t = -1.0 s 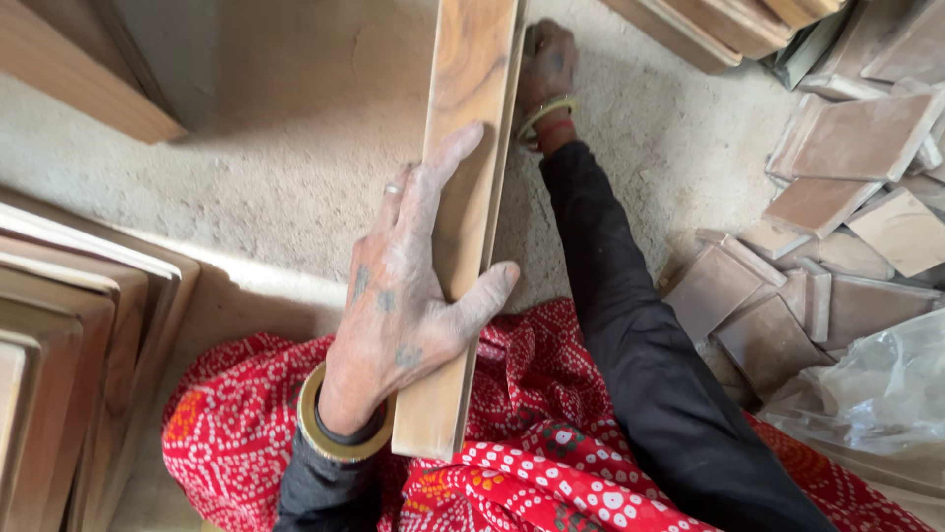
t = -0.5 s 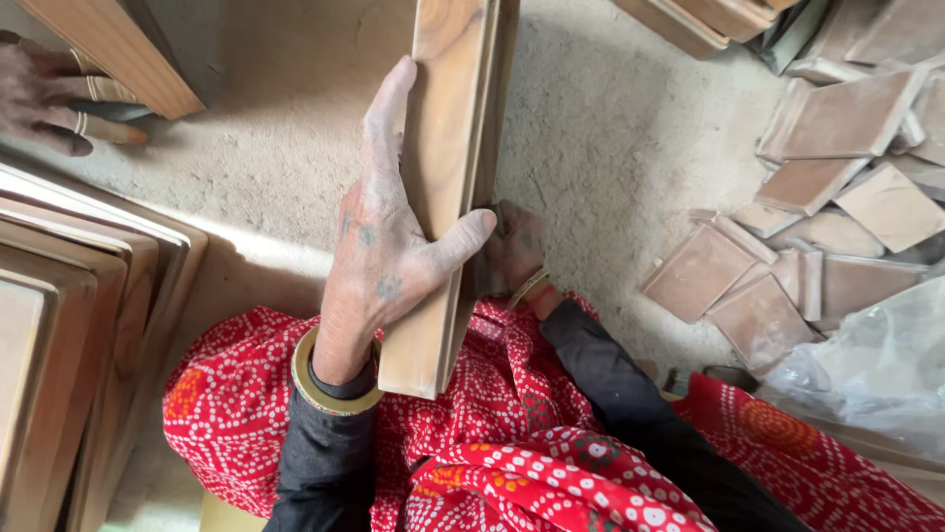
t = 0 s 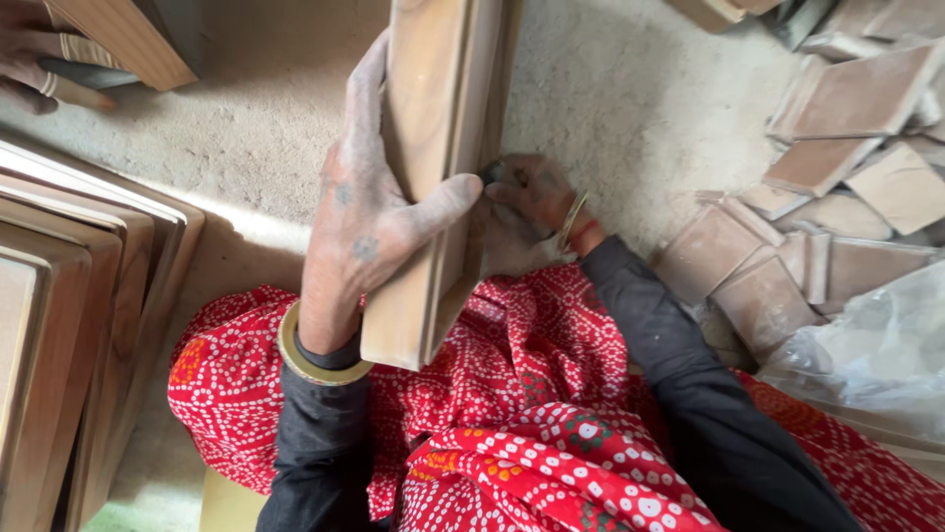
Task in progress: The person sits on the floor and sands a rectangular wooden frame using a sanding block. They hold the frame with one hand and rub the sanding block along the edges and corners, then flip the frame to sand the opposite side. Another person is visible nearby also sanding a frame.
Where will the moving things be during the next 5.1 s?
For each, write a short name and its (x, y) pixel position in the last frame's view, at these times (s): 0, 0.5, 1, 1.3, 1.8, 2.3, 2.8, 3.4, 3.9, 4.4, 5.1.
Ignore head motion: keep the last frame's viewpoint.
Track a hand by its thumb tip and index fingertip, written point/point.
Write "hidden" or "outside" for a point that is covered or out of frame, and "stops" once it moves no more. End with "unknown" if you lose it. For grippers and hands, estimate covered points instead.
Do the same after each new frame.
rectangular wooden tray frame: (446, 155) (478, 112) (410, 113) (386, 98) (386, 91) (397, 90) (395, 48) (367, 50) (382, 87) (369, 115) (373, 117)
small gray sanding block: (498, 174) (462, 171) (456, 154) (451, 142) (448, 140) (425, 175) (431, 171) (428, 161) (419, 182) (433, 163) (454, 144)
left hand: (469, 189)/(386, 32) (415, 266)/(377, 119) (346, 161)/(293, 105) (291, 172)/(243, 105) (257, 118)/(210, 106) (297, 132)/(254, 133) (303, 107)/(263, 108) (288, 74)/(253, 82) (258, 159)/(231, 150) (269, 169)/(241, 159) (284, 169)/(245, 147)
right hand: (494, 195)/(503, 186) (461, 187)/(477, 159) (488, 138)/(478, 126) (440, 187)/(430, 165) (423, 194)/(409, 180) (400, 227)/(390, 219) (404, 221)/(392, 212) (412, 208)/(399, 204) (408, 239)/(390, 230) (407, 232)/(395, 218) (409, 208)/(402, 194)

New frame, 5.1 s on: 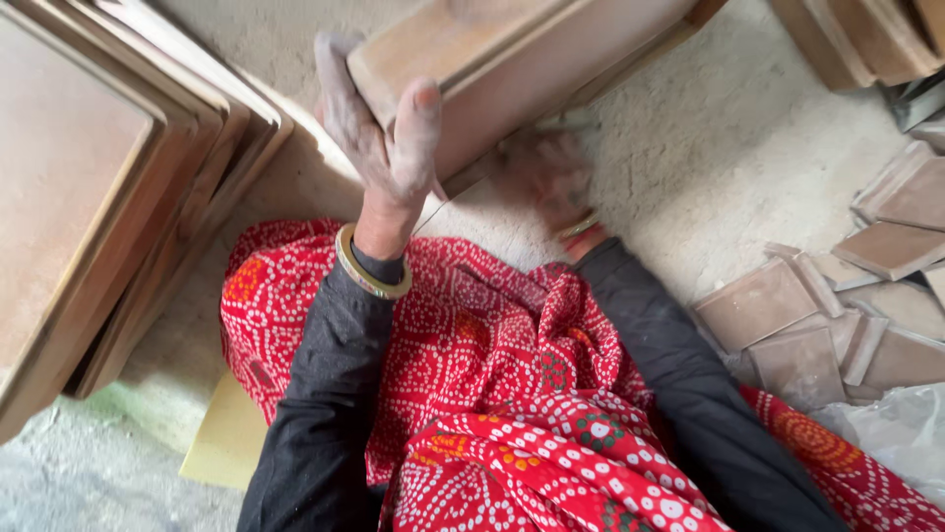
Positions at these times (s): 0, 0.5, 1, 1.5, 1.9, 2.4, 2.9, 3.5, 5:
rectangular wooden tray frame: (524, 66) (525, 69) (532, 77) (528, 65) (541, 64) (545, 43) (587, 32) (581, 100) (567, 112)
small gray sanding block: (554, 127) (544, 142) (522, 160) (589, 102) (501, 155) (634, 81) (570, 111) (584, 159) hidden
left hand: (428, 91)/(382, 62) (433, 108)/(387, 82) (449, 126)/(399, 94) (418, 132)/(373, 104) (417, 143)/(366, 108) (384, 128)/(344, 89) (476, 125)/(419, 36) (598, 121)/outside (586, 136)/outside
right hand: (488, 178)/(486, 162) (485, 171)/(487, 152) (476, 213)/(455, 188) (546, 151)/(528, 129) (456, 194)/(442, 184) (567, 120)/(562, 100) (567, 130)/(576, 127) (570, 162)/(602, 135) outside

